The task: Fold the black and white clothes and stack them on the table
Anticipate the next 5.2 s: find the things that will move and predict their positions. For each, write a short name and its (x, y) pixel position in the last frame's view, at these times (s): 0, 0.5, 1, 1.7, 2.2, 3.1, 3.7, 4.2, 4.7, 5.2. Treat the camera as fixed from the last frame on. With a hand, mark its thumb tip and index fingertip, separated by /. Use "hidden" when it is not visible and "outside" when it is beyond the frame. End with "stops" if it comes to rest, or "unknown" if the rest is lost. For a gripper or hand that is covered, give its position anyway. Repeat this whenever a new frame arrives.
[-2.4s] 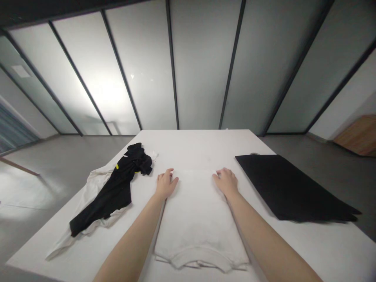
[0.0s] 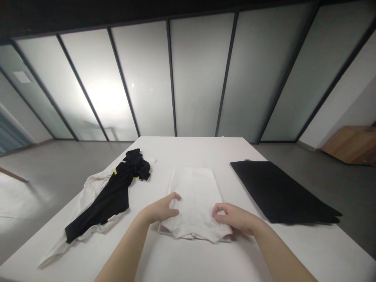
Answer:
folded white T-shirt: (194, 202) (194, 188) (195, 189) (193, 209) (195, 210) (197, 235) (197, 237) (214, 226) (207, 239) (206, 243)
left hand: (176, 214)/(179, 200) (174, 192)/(173, 185) (174, 199)/(175, 191) (186, 206)/(187, 194) (185, 203)/(185, 193) (179, 199)/(178, 200) (174, 195)/(170, 187) (178, 197)/(179, 188) (184, 199)/(186, 191) (182, 200)/(182, 188)
right hand: (215, 220)/(214, 219) (216, 198)/(214, 194) (219, 197)/(218, 200) (203, 210)/(201, 197) (209, 200)/(211, 190) (210, 206)/(211, 208) (207, 216)/(204, 211) (222, 198)/(221, 193) (212, 218)/(205, 205) (208, 222)/(200, 213)

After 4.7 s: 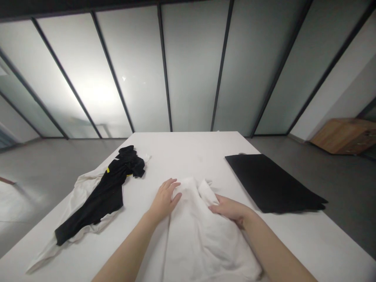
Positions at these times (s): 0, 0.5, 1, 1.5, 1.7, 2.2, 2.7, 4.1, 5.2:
folded white T-shirt: (203, 231) (202, 235) (186, 216) (189, 206) (189, 209) (190, 205) (193, 202) (190, 210) (197, 212)
left hand: (179, 194)/(181, 186) (177, 195)/(178, 183) (154, 183)/(154, 174) (162, 185)/(157, 181) (165, 187)/(165, 189) (163, 185)/(167, 185) (162, 185)/(160, 180) (174, 191)/(170, 180) (177, 195)/(180, 185)
right hand: (208, 211)/(201, 199) (203, 215)/(195, 207) (210, 195)/(209, 192) (213, 188)/(210, 187) (211, 189)/(208, 189) (213, 188)/(210, 185) (219, 185)/(218, 179) (199, 192)/(201, 181) (213, 189)/(220, 186)

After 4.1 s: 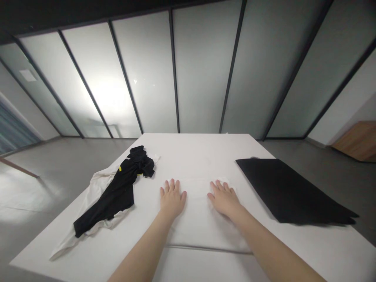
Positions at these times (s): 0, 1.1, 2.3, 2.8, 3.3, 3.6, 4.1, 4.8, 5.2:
folded white T-shirt: (199, 213) (205, 214) (237, 153) (282, 182) (287, 184) (288, 185) (290, 182) (290, 191) (289, 190)
left hand: (183, 192)/(179, 181) (186, 197)/(189, 187) (203, 216)/(209, 213) (206, 223)/(213, 223) (204, 218)/(210, 219) (204, 218)/(210, 219) (204, 218)/(209, 219) (171, 185)/(172, 182) (158, 182)/(152, 175)
right hand: (208, 195)/(210, 184) (223, 193)/(231, 190) (262, 145)/(254, 140) (305, 190)/(292, 181) (317, 194)/outside (267, 191)/(269, 183) (284, 188)/(282, 186) (253, 198)/(257, 187) (254, 198)/(256, 188)

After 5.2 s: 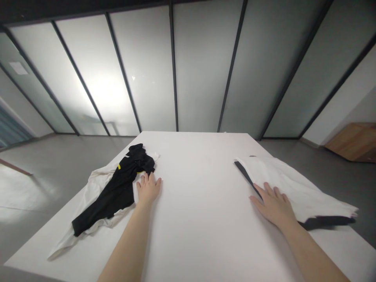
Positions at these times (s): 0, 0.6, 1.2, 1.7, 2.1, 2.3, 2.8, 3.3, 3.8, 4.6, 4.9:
black printed T-shirt: (117, 190) (163, 207) (192, 201) (194, 207) (195, 218) (194, 225) (197, 217) (198, 217) (207, 243) (192, 209) (195, 209)
left hand: (158, 180)/(152, 173) (197, 204)/(203, 193) (170, 177)/(171, 180) (169, 184)/(170, 176) (180, 193)/(183, 187) (191, 210)/(194, 198) (172, 176)/(173, 183) (169, 181)/(169, 186) (147, 176)/(150, 188) (167, 178)/(169, 182) (142, 171)/(146, 172)
right hand: (252, 196)/(255, 186) (237, 197)/(232, 195) (245, 182)/(245, 184) (232, 188)/(232, 190) (226, 193)/(221, 190) (223, 208)/(215, 198) (240, 183)/(239, 187) (246, 188)/(243, 190) (262, 197)/(258, 201) (230, 189)/(235, 191) (266, 177)/(262, 175)

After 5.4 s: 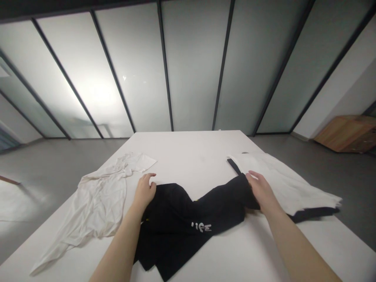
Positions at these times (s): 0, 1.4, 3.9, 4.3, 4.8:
black printed T-shirt: (182, 223) (183, 227) (190, 226) stops
left hand: (155, 185)/(156, 178) (159, 192)/(154, 199) (161, 182)/(163, 187) (160, 185)/(162, 187) (163, 195)/(162, 199)

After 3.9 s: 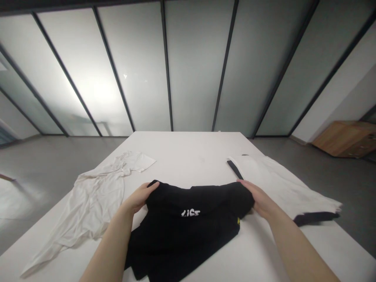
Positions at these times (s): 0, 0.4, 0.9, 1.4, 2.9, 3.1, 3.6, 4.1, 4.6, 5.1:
black printed T-shirt: (188, 229) (185, 231) (186, 228) (189, 220) (188, 228) (189, 228) (193, 235) (194, 237) (197, 240) (179, 197)
left hand: (160, 182)/(162, 187) (159, 186)/(161, 188) (162, 196)/(160, 200) (156, 176)/(157, 183) (157, 179)/(158, 187) (158, 178)/(159, 186) (149, 183)/(152, 187) unknown

